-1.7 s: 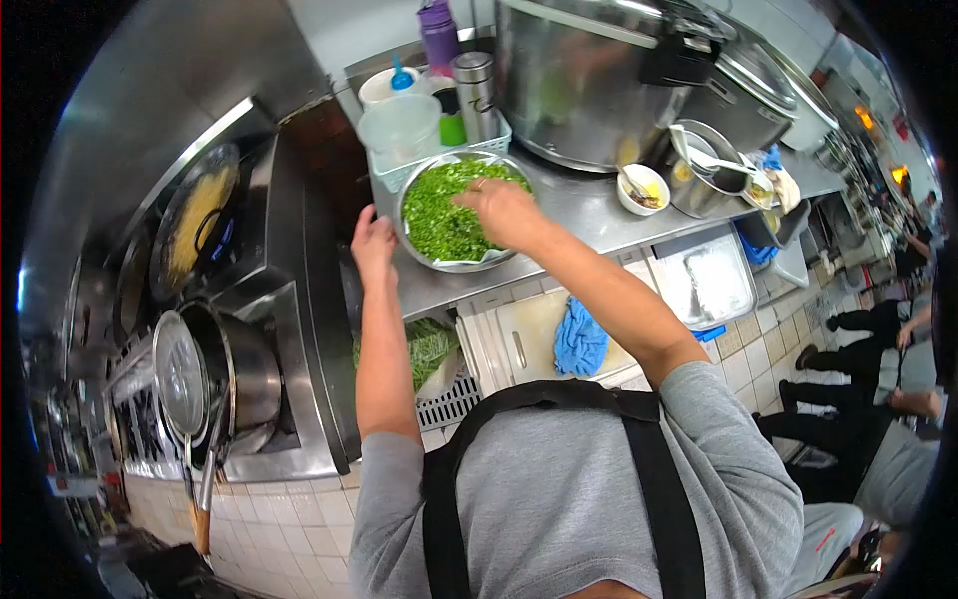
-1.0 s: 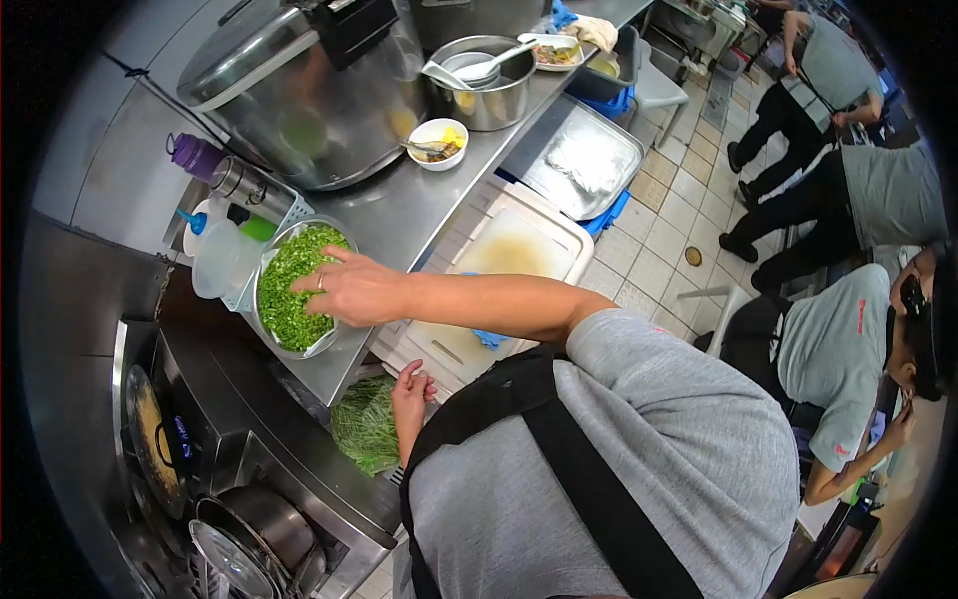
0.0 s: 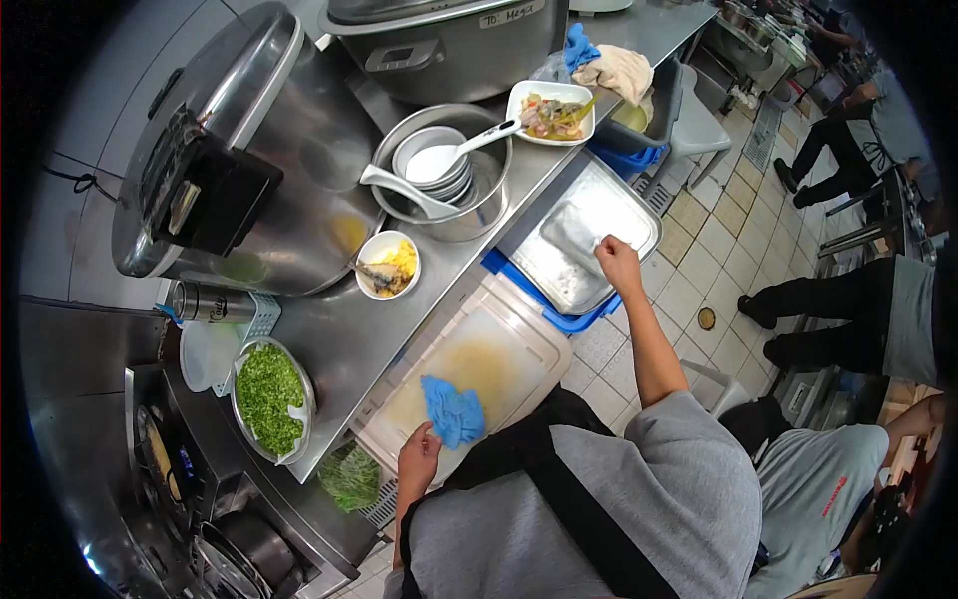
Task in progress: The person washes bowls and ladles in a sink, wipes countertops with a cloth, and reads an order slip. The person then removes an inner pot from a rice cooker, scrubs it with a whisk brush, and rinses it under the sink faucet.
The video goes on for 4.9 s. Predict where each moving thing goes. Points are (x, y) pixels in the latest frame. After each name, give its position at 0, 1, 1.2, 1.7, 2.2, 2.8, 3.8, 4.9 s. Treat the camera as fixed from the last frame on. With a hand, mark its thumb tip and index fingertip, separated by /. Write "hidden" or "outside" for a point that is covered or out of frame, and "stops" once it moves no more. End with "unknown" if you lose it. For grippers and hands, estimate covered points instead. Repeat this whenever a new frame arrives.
metal bowl of chopped scallions: (272, 398) (272, 398) (272, 398) (272, 398) (272, 398) (272, 398) (272, 398) (260, 419)
white paper towel: (581, 240) (362, 444) (305, 456) (262, 415) (267, 410) (266, 411) (264, 407) (256, 425)
white square dish of food: (551, 114) (551, 114) (551, 114) (551, 114) (551, 114) (551, 114) (581, 126) (316, 364)
left hand: (440, 439)/(432, 423) (352, 446)/(362, 432) (285, 474)/(292, 458) (241, 431)/(233, 429) (289, 427)/(251, 401) (265, 426)/(241, 409) (345, 321)/(342, 315) (280, 461)/(284, 448)
right hand: (599, 250)/(603, 252) (331, 434)/(309, 388) (289, 439)/(278, 404) (257, 383)/(237, 361) (282, 408)/(253, 385) (271, 403)/(269, 385) (613, 142)/(605, 144) (333, 365)/(340, 352)

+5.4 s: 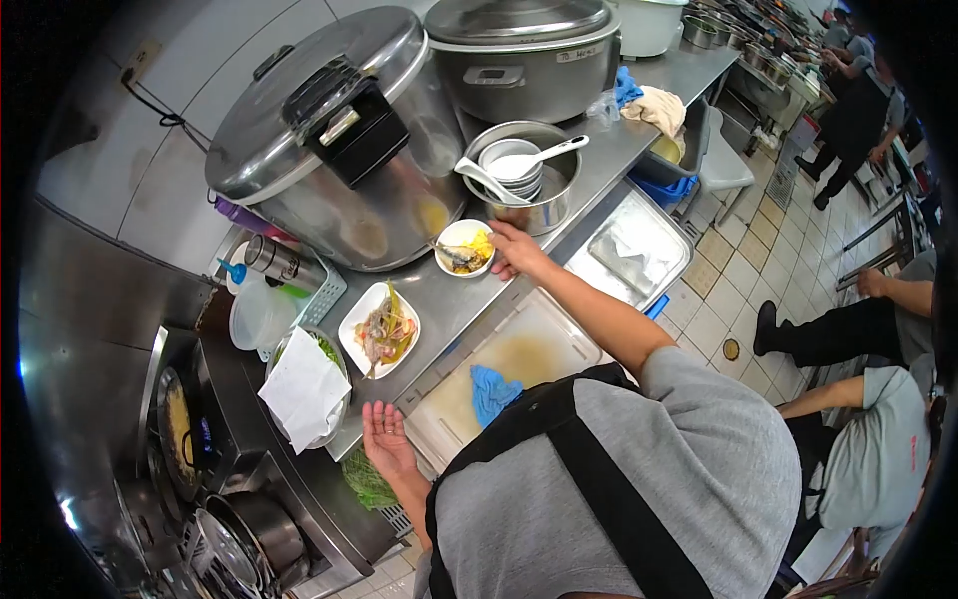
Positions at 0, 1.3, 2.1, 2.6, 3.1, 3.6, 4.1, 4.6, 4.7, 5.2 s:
small round white bowl of food: (465, 249) (439, 272) (439, 272) hidden hidden hidden hidden hidden hidden hidden
round stainless steel pot: (522, 177) (565, 227) outside outside outside outside outside outside outside outside
stack of small bowls: (512, 168) (548, 222) outside outside outside outside outside outside outside outside
white plastic ladle: (488, 181) (551, 260) outside outside outside outside outside outside outside outside
white rice paddle: (533, 159) (573, 210) outside outside outside outside outside outside outside outside
left hand: (364, 422)/(368, 404) (543, 275)/(510, 257) outside outside outside outside outside outside outside outside
right hand: (495, 238)/(491, 227) (618, 213)/(606, 193) outside outside outside outside outside outside outside outside

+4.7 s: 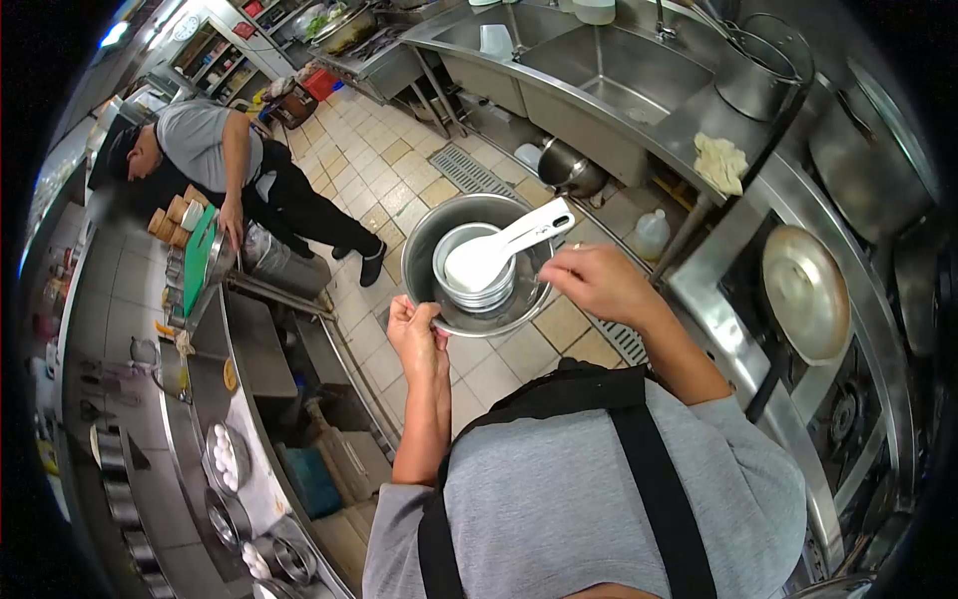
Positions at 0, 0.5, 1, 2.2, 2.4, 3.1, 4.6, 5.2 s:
round stainless steel pot: (477, 265) (504, 46) (566, 9) (612, 63) (614, 97) (612, 41) stops
stack of small bowls: (474, 267) (513, 62) hidden (613, 68) (622, 101) (617, 46) stops
white plastic ladle: (512, 238) (516, 30) (607, 22) (621, 70) (639, 109) hidden (629, 85) (627, 74)
white rice paddle: (509, 247) (524, 39) (611, 24) (623, 73) (640, 112) (628, 86) hidden (635, 75)
left hand: (434, 304)/(414, 307) (477, 58)/(467, 55) (585, 11)/(579, 7) (596, 75)/(592, 71) (591, 100)/(592, 99) (636, 73)/(634, 76) (636, 80)/(636, 82) (632, 67)/(635, 70)
right hand: (551, 268)/(554, 271) (511, 44)/(532, 55) (590, 32)/(585, 31) (675, 33)/(674, 40) (669, 33)/(674, 31) (640, 82)/(639, 84) (650, 105)/(648, 105) (648, 78)/(647, 80)

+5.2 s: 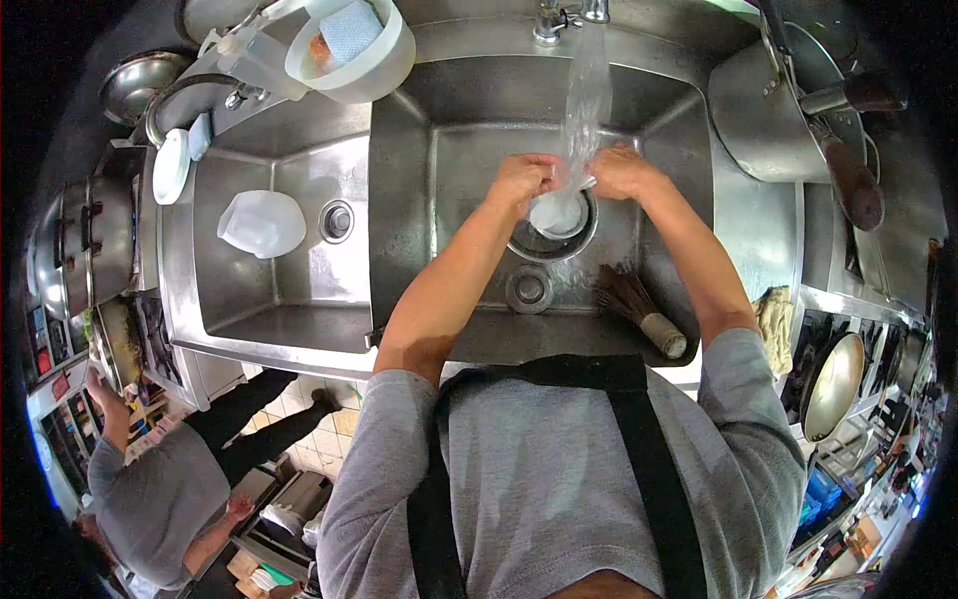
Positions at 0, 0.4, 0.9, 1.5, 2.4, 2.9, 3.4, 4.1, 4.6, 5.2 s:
white plastic ladle: (557, 195) (544, 190) (531, 185) (530, 185) (531, 185) (532, 185) (533, 184) (533, 184) (533, 182) (530, 190)
left hand: (556, 172)/(557, 163) (556, 180)/(555, 173) (506, 238)/(492, 217) (515, 247)/(490, 224) (519, 247)/(491, 223) (517, 247)/(491, 228) (518, 247)/(491, 226) (518, 247)/(489, 224) (511, 243)/(496, 226) (489, 225)/(488, 219)
right hand: (604, 186)/(594, 180) (580, 154)/(576, 144) (592, 36)/(592, 20) (576, 26)/(576, 12) (579, 28)/(574, 9) (589, 25)/(578, 9) (584, 26)/(578, 9) (578, 29)/(577, 9) (571, 18)/(576, 18) (586, 222)/(592, 214)

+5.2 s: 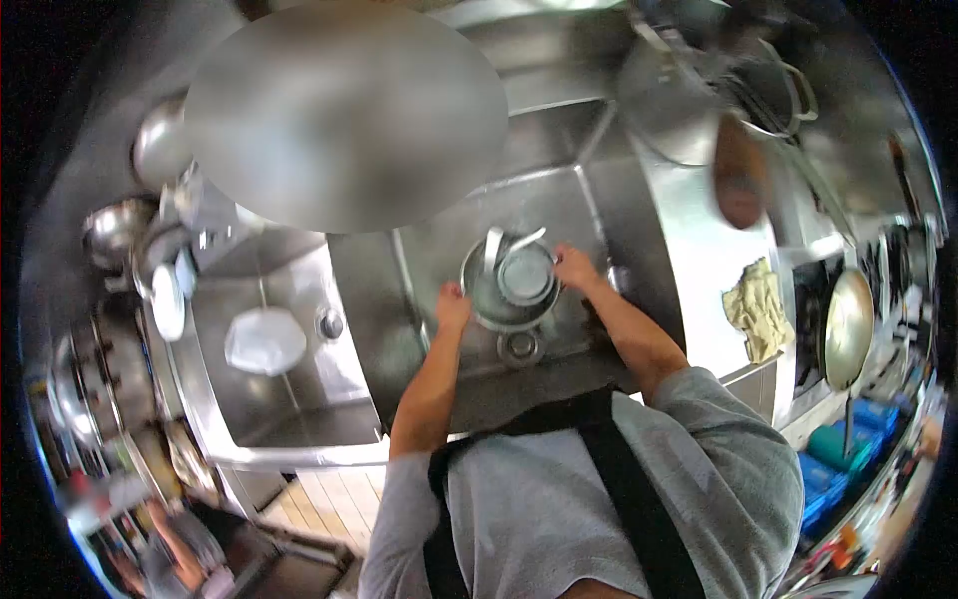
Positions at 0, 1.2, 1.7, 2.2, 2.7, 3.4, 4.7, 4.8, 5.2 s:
round stainless steel pot: (512, 280) (745, 593) (817, 556) (862, 517) (904, 451) (930, 389) hidden hidden (925, 257)
stack of small bowls: (525, 274) (747, 585) (812, 556) (857, 519) (899, 453) (927, 391) hidden (937, 274) (923, 256)
white plastic ladle: (491, 255) (759, 590) (830, 550) (870, 511) (910, 444) (934, 383) hidden hidden (925, 253)
white rice paddle: (522, 243) (774, 570) (831, 546) (871, 508) (909, 442) (933, 380) hidden hidden (921, 246)
left hand: (464, 298)/(461, 292) (757, 564)/(758, 558) (833, 531)/(833, 528) (872, 495)/(872, 492) (911, 432)/(910, 431) (933, 375)/(932, 374) unknown
right hand: (551, 268)/(556, 258) outside (803, 571)/(803, 573) (851, 533)/(851, 535) (895, 465)/(896, 467) (926, 400)/(927, 400) unknown

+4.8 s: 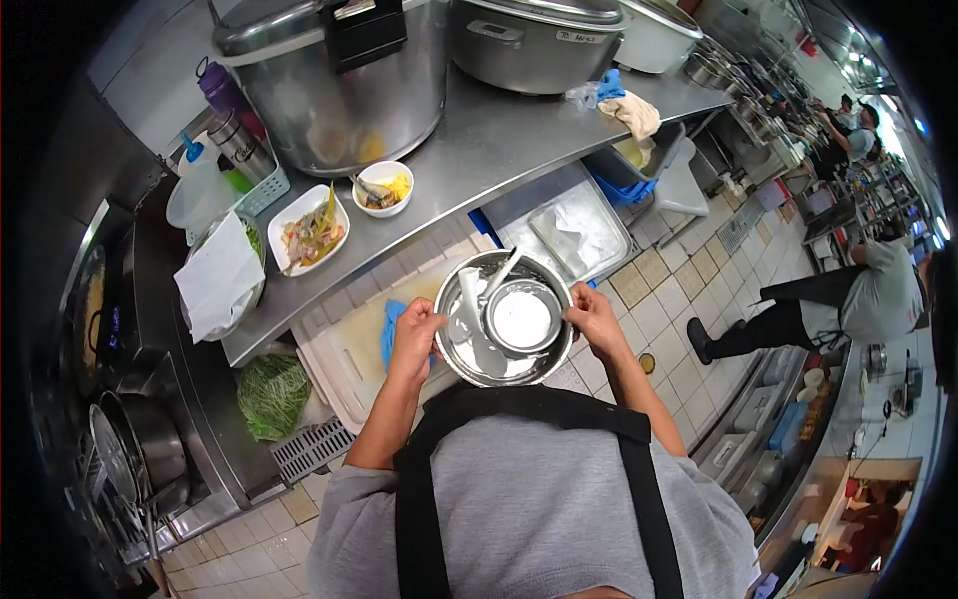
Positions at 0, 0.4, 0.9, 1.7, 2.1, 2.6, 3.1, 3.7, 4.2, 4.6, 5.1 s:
round stainless steel pot: (503, 319) (469, 285) (465, 277) (465, 277) (465, 277) (465, 277) (465, 277) (465, 277) (453, 298) (463, 292) (506, 172)
stack of small bowls: (522, 316) (480, 280) (475, 277) (475, 277) (475, 277) (475, 277) (475, 277) (475, 277) (475, 277) (475, 277) (528, 161)
white plastic ladle: (473, 304) (440, 281) (438, 269) (438, 269) (438, 269) (438, 269) (438, 269) (438, 269) (438, 269) (443, 281) (487, 146)
white rice paddle: (500, 276) (449, 262) (441, 255) (441, 255) (441, 255) (441, 255) (441, 255) (441, 255) (441, 255) (441, 260) (487, 128)
blue cleaning cloth: (609, 85) (609, 85) (608, 83) (461, 139) (511, 147) (529, 174) (525, 152) (502, 139) (517, 109) (550, 80) (550, 80)
left hand: (445, 316)/(436, 316) (422, 307)/(417, 304) (407, 302)/(396, 298) (491, 219)/(488, 214) (522, 167)/(502, 147) (521, 132)/(514, 130) (485, 130)/(468, 122) (492, 196)/(492, 191) (437, 328)/(418, 329) (441, 328)/(431, 326) (468, 181)/(455, 184)
right hand: (564, 313)/(573, 309) (506, 269)/(508, 265) (613, 84)/(618, 81) (458, 189)/(439, 170) (533, 136)/(513, 144) (551, 131)/(529, 152) (552, 99)/(554, 98) (553, 144)/(551, 139) (497, 151)/(491, 140) (492, 249)/(477, 240) (553, 132)/(529, 117)

